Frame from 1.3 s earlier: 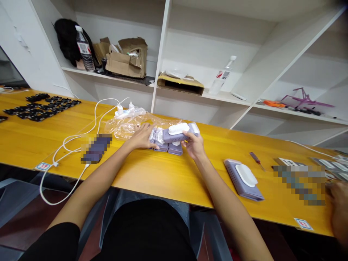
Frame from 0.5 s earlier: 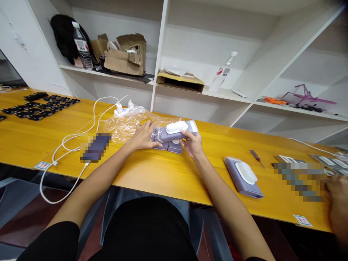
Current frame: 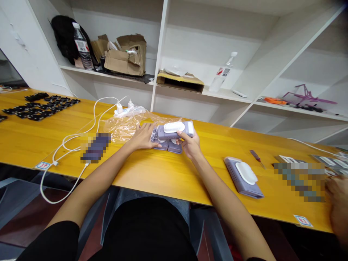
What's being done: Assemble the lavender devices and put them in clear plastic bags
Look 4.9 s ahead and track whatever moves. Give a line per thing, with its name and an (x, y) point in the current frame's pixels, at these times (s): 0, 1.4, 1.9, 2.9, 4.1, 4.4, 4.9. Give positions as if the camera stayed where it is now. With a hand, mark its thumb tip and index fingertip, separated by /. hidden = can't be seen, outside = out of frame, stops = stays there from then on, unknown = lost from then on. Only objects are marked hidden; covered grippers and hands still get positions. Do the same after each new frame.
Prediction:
clear plastic bag: (134, 129) (136, 126) (137, 125) (140, 123) (138, 126) stops
left hand: (160, 146)/(158, 123) (157, 134)/(155, 116) (158, 133)/(155, 119) (156, 131)/(152, 121) (158, 143)/(155, 123) (160, 140)/(155, 119) (161, 140)/(156, 122)
right hand: (177, 131)/(184, 128) (182, 129)/(187, 129) (184, 127)/(184, 128) (190, 126)/(192, 126) (186, 131)/(189, 125) (181, 134)/(188, 124) (175, 138)/(185, 124)

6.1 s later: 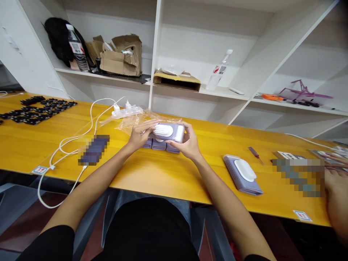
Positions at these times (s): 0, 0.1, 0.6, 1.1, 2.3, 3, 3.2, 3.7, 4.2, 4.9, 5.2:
lavender device with white oval panel: (166, 132) (166, 132) (167, 131) (155, 119) (150, 119) (152, 120) (158, 123) (159, 126) (167, 134) (173, 133) (175, 133)
clear plastic bag: (139, 127) (139, 127) (137, 128) (141, 134) (149, 147) (142, 153) (142, 154) (152, 162) (152, 164) (162, 172) (163, 172)
left hand: (156, 127)/(161, 125) (156, 127)/(161, 124) (161, 141)/(159, 120) (162, 131)/(156, 123) (161, 130)/(161, 127) (161, 132)/(158, 125) (163, 139)/(160, 130) (169, 139)/(168, 130) (166, 157)/(170, 127) (156, 141)/(154, 143) (160, 141)/(157, 143)
right hand: (167, 142)/(177, 125) (166, 142)/(177, 125) (167, 140)/(179, 125) (165, 142)/(170, 131) (165, 149)/(159, 151) (170, 143)/(162, 145) (171, 143)/(162, 144) (174, 138)/(173, 127) (174, 140)/(179, 117) (179, 137)/(189, 114) (181, 137)/(192, 112)

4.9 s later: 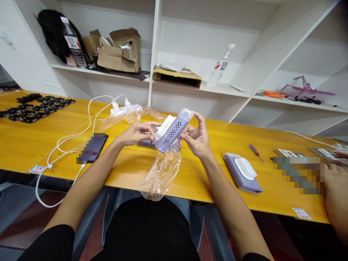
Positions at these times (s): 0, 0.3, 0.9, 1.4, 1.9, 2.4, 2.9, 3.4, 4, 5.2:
lavender device with white oval panel: (173, 131) (174, 131) (175, 128) (173, 134) (175, 135) (175, 136) (165, 149) (167, 149) (161, 146) (161, 144)
clear plastic bag: (161, 170) (162, 171) (169, 166) (164, 175) (152, 169) (165, 144) (170, 134) (169, 131) (162, 138) (165, 131)
left hand: (155, 140)/(154, 141) (160, 139)/(157, 141) (165, 135)/(166, 141) (168, 125)/(166, 129) (175, 113)/(175, 119) (183, 104)/(177, 108) (191, 91)/(183, 96) (177, 90)/(173, 88) (172, 119)/(170, 121) (156, 118)/(150, 118)
right hand: (179, 135)/(190, 112) (181, 135)/(192, 110) (182, 123)/(191, 107) (178, 129)/(184, 109) (180, 137)/(185, 111) (178, 130)/(197, 100) (198, 103)/(197, 100) (175, 110)/(182, 116) (169, 104)/(170, 111) (179, 127)/(180, 126)

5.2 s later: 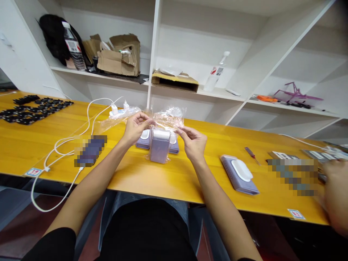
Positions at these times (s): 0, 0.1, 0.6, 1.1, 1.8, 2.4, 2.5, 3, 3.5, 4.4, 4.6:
clear plastic bag: (164, 133) (164, 132) (163, 132) (162, 134) (160, 136) (159, 136) (158, 137) (156, 137) (156, 138) stops
right hand: (177, 129)/(178, 129) (179, 129)/(179, 128) (179, 129)/(178, 131) (179, 131)/(182, 131) (181, 130)/(182, 128) (184, 131)/(183, 127) (184, 131)/(182, 130) (185, 133)/(180, 135) (178, 134)/(181, 134) (175, 138)/(174, 138) (177, 135)/(176, 138)

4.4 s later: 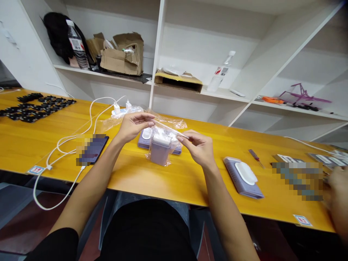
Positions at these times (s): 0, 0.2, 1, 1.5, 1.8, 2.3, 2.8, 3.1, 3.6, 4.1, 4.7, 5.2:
lavender device with white oval panel: (160, 149) (161, 149) (201, 122) (198, 132) (196, 138) stops
clear plastic bag: (162, 143) (162, 143) (204, 116) (201, 134) (199, 143) (199, 146) (202, 147) stops
clear plastic bag: (172, 123) (172, 123) (172, 123) (172, 123) (172, 123) (172, 123) (169, 122) (179, 119) (166, 122) (166, 121) (173, 125) (171, 131)
left hand: (156, 124)/(154, 118) (155, 126)/(154, 122) (200, 99)/(192, 99) (189, 142)/(194, 144) (186, 157)/(192, 156) (187, 155)/(188, 154) (148, 118)/(151, 119) (162, 116)/(163, 117) (168, 138)/(169, 139) (183, 149)/(183, 151) (175, 131)/(177, 125) (144, 109)/(151, 110)
right hand: (179, 138)/(178, 138) (180, 136)/(179, 138) (220, 100)/(223, 104) (210, 139)/(210, 138) (208, 154)/(206, 152) (214, 168)/(206, 156) (202, 148)/(198, 144) (181, 133)/(178, 129) (167, 144)/(164, 142) (171, 132)/(165, 126) (180, 121)/(168, 121) (167, 135)/(164, 124)

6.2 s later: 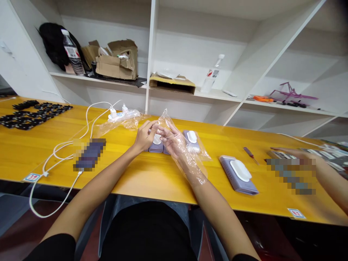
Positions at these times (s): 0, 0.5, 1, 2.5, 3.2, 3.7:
clear plastic bag: (182, 149) (188, 148) (190, 149) (186, 141) (157, 120) (149, 123)
left hand: (157, 126)/(160, 123) (150, 120)/(156, 128) (156, 122)/(154, 127) (149, 120)/(148, 127) (122, 113)/(124, 117) (141, 116)/(130, 103)
right hand: (164, 130)/(165, 122) (181, 121)/(168, 115) (181, 124)/(172, 116) (185, 123)/(177, 115) (196, 120)/(179, 117) (176, 129)/(171, 130)

